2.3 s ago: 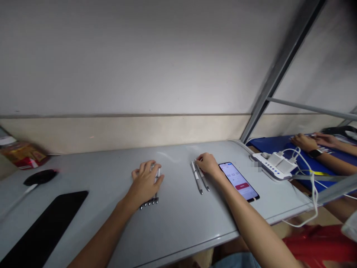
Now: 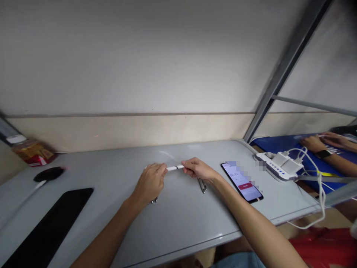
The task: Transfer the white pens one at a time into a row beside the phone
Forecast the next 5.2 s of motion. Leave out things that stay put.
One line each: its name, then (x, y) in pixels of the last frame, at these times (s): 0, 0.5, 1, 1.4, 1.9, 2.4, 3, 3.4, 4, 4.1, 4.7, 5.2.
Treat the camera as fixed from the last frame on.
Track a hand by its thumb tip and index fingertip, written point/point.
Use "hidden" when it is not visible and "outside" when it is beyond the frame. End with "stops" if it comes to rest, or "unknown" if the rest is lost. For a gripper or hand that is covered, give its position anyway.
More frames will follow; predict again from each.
left hand: (162, 171)/(165, 177) (166, 170)/(166, 176) (168, 171)/(168, 174) (169, 172)/(168, 174) (164, 170)/(169, 168) (167, 172)/(167, 173) (165, 170)/(167, 171) (165, 171)/(167, 171) (166, 172)/(168, 172) (166, 172)/(168, 173) (163, 171)/(164, 177) (159, 173)/(162, 178)
right hand: (182, 162)/(186, 174) (182, 166)/(181, 168) (183, 165)/(182, 167) (183, 168)/(181, 170) (191, 161)/(186, 161) (181, 169)/(177, 168) (182, 167)/(182, 170) (183, 166)/(183, 171) (183, 167)/(183, 170) (182, 172)/(180, 168) (179, 171)/(179, 174) (179, 172)/(178, 177)

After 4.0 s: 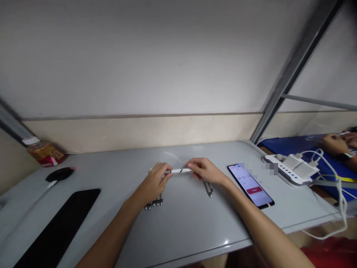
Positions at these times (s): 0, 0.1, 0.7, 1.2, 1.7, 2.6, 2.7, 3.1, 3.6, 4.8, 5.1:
white pen with grey grip: (178, 170) (178, 171) (176, 171) (176, 174) (206, 165) (208, 166) (208, 166) (207, 167) (202, 166) (205, 184) (207, 191)
white pen with grey grip: (161, 199) (161, 199) (161, 199) (161, 199) (161, 199) (161, 199) (161, 199) (161, 199) (161, 199) (161, 199) (166, 184)
left hand: (171, 173)/(173, 174) (171, 174)/(173, 174) (169, 172)/(169, 178) (164, 175)/(168, 180) (165, 170)/(167, 168) (167, 175)/(167, 170) (167, 175)/(168, 170) (169, 175)/(169, 171) (170, 176)/(170, 172) (171, 176)/(171, 174) (171, 178)/(172, 178)
right hand: (189, 169)/(188, 172) (188, 174)/(186, 170) (185, 172)/(185, 176) (184, 174)/(183, 179) (201, 149)/(198, 151) (203, 148)/(201, 143) (203, 149)/(201, 143) (202, 149)/(199, 144) (199, 150)/(194, 147) (198, 170)/(195, 163) (202, 159)/(199, 156)

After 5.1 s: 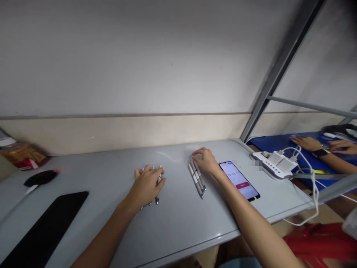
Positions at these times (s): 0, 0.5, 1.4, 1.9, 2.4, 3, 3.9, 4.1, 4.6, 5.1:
white pen with grey grip: (158, 184) (171, 179) (169, 170) stops
left hand: (164, 178)/(164, 177) (169, 179)/(170, 177) (156, 173)/(161, 177) (161, 168)/(162, 175) (165, 171)/(166, 172) (164, 171)/(165, 174) (164, 172)/(167, 170) (165, 172)/(165, 176) stops
right hand: (194, 158)/(192, 156) (177, 179)/(172, 172) (179, 167)/(180, 173) (180, 166)/(179, 163) (180, 169)/(179, 164) (186, 166)/(181, 165) (184, 166)/(178, 165) (180, 169)/(175, 167) (181, 169)/(181, 169) (181, 169)/(179, 169)

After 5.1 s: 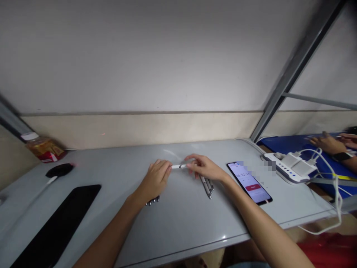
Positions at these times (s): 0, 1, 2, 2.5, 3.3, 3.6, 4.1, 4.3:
white pen with grey grip: (177, 166) (175, 168) (207, 163) (206, 165) (199, 178) (202, 184) (202, 183) (204, 188)
left hand: (171, 168)/(173, 173) (164, 170)/(167, 175) (160, 171)/(161, 168) (165, 172)/(165, 169) (165, 173)/(165, 170) (165, 172)/(165, 170) stops
right hand: (189, 167)/(187, 167) (185, 169)/(184, 171) (201, 147)/(199, 143) (200, 147)/(199, 145) (191, 161)/(191, 159) (192, 170)/(195, 167) (194, 162)/(195, 158) (201, 156)/(201, 155)

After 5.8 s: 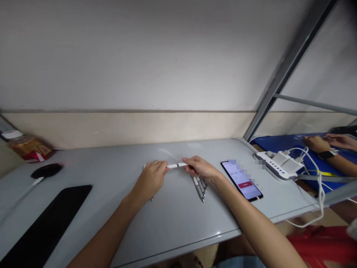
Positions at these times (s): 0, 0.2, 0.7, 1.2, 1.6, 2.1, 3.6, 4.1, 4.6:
right hand: (183, 159)/(188, 172) (181, 163)/(184, 171) (181, 164)/(180, 164) (183, 165)/(181, 166) (182, 166)/(182, 166) (190, 162)/(186, 160) (184, 165)/(184, 167) stops

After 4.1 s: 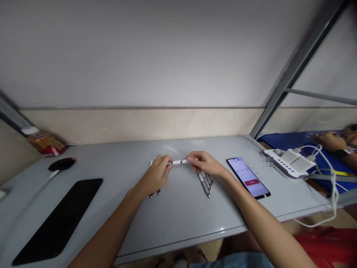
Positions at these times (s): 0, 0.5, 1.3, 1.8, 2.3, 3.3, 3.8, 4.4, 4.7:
white pen with grey grip: (177, 162) (177, 162) (176, 165) (199, 157) (200, 159) (199, 158) (196, 160) (198, 180) (200, 183)
white pen with grey grip: (159, 192) (159, 192) (159, 192) (159, 192) (159, 192) (160, 178) stops
left hand: (171, 165)/(173, 166) (171, 165)/(173, 166) (165, 167)/(167, 172) (167, 161)/(168, 160) (160, 165)/(162, 164) (164, 167)/(165, 165) stops
right hand: (189, 161)/(189, 164) (189, 160)/(188, 165) (185, 165)/(184, 168) (200, 144)/(197, 142) (199, 145)/(197, 139) (198, 145)/(195, 140) (195, 147)/(192, 144) (189, 164)/(190, 162) (189, 168)/(189, 164)

